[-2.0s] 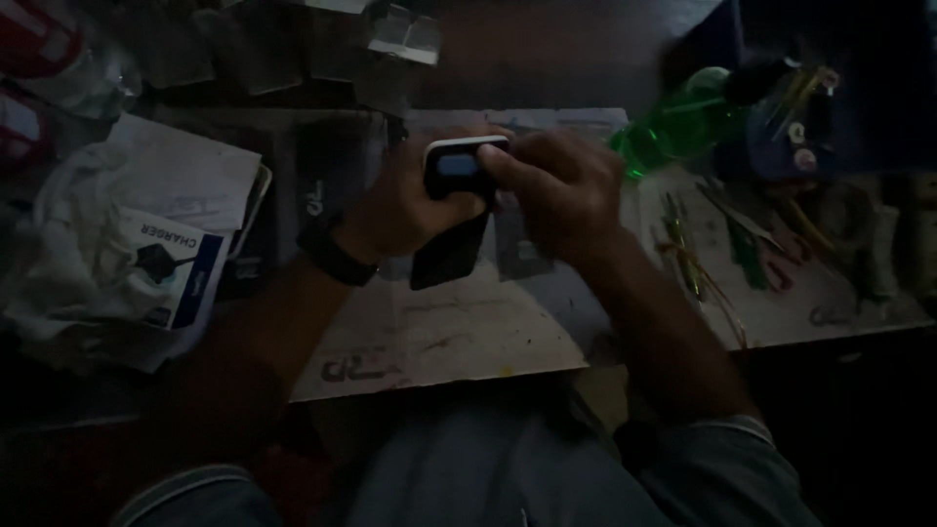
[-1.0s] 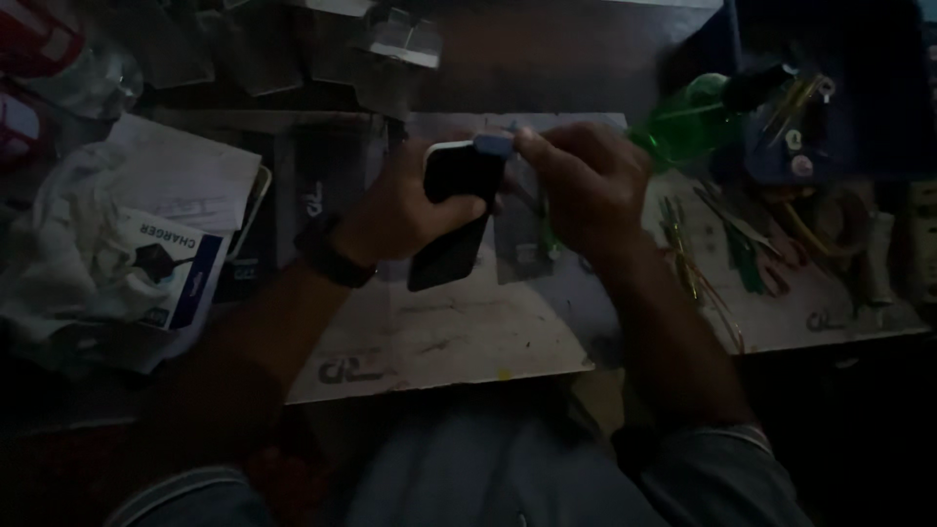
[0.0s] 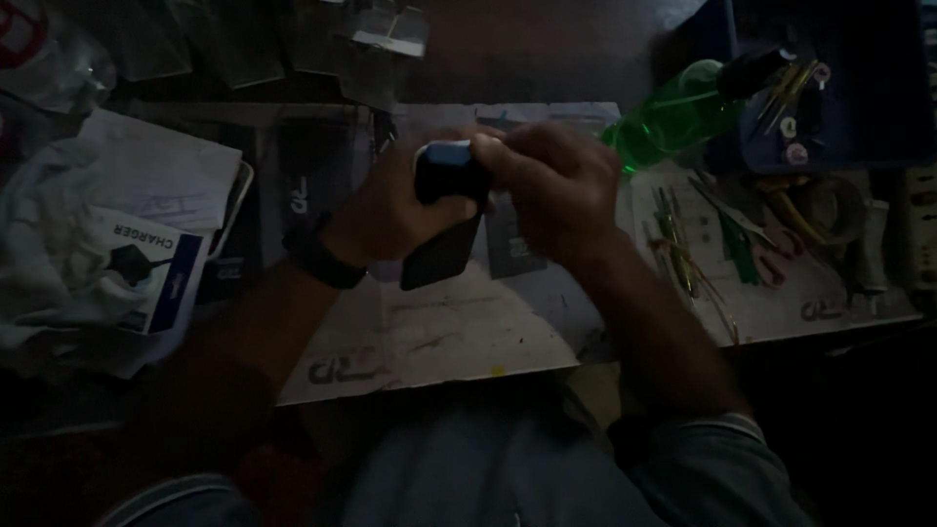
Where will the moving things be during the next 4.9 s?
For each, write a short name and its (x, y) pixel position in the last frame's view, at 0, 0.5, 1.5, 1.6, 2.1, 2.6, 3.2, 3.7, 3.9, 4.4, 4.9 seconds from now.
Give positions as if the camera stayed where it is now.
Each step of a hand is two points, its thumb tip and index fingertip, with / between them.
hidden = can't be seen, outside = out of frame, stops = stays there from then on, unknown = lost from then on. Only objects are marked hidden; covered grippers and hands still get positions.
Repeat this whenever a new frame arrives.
small blue brush: (451, 154) (484, 135) (455, 154) (476, 141) (466, 149) (477, 144) (476, 145) (470, 147) (467, 150) (466, 153) (457, 154)
left hand: (476, 200)/(500, 151) (469, 192)/(492, 134) (469, 196)/(493, 133) (465, 192)/(491, 131) (467, 190)/(493, 132) (473, 196)/(501, 143) (472, 195)/(500, 140) (476, 195)/(503, 150) (472, 198)/(501, 148) (474, 203)/(502, 150) (475, 204)/(502, 156)
right hand: (491, 156)/(484, 140) (509, 147)/(499, 130) (501, 149)/(490, 137) (507, 141)/(495, 126) (510, 152)/(501, 137) (515, 148)/(507, 131) (506, 148)/(505, 136) (503, 149)/(504, 133) (501, 149)/(500, 131) (499, 152)/(497, 141) (493, 153)/(486, 140)

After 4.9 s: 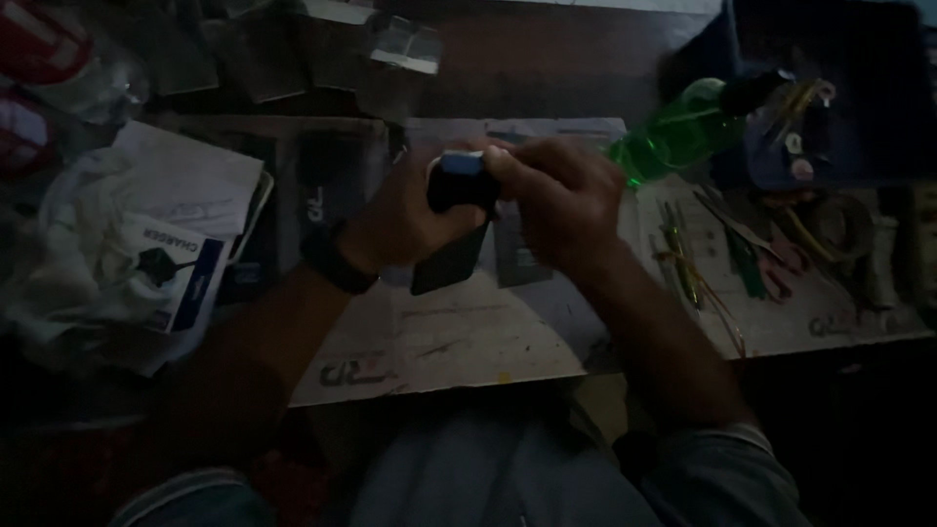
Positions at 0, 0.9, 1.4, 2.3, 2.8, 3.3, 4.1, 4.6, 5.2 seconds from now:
small blue brush: (463, 162) (475, 152) (485, 148) (466, 161) (453, 171) (486, 149) (470, 156) (535, 115) (427, 213)
left hand: (479, 210)/(505, 164) (486, 215)/(501, 189) (484, 208)/(501, 184) (480, 210)/(505, 165) (483, 205)/(498, 157) (484, 201)/(503, 174) (481, 210)/(499, 188) (473, 198)/(500, 146) (428, 153)/(481, 156)
right hand: (497, 162)/(490, 149) (505, 160)/(503, 144) (512, 157)/(505, 137) (495, 163)/(487, 153) (498, 174)/(490, 163) (510, 161)/(505, 148) (500, 159)/(492, 148) (555, 130)/(554, 115) (457, 221)/(441, 211)

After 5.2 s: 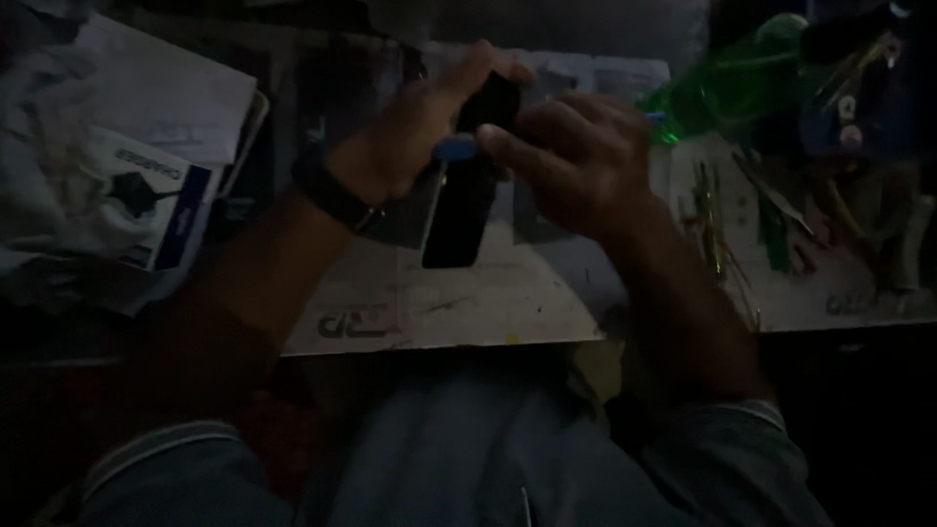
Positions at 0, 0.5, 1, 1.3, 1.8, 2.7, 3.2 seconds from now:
black smartphone with white edge: (468, 176) (456, 167) (464, 153) (463, 158) (466, 158) (481, 146) (501, 105)
small blue brush: (457, 148) (432, 192) (486, 83) (492, 69) (487, 81) (532, 90) (601, 49)
left hand: (462, 74)/(520, 84) (482, 76)/(536, 95) (433, 28)/(529, 91) (426, 23)/(530, 107) (431, 44)/(533, 102) (512, 164)/(558, 88) (522, 141)/(558, 54)
right hand: (489, 160)/(475, 146) (469, 189)/(453, 184) (532, 84)/(510, 74) (529, 92)/(520, 76) (539, 83)/(526, 58) (568, 110)/(571, 82) (629, 71)/(638, 43)

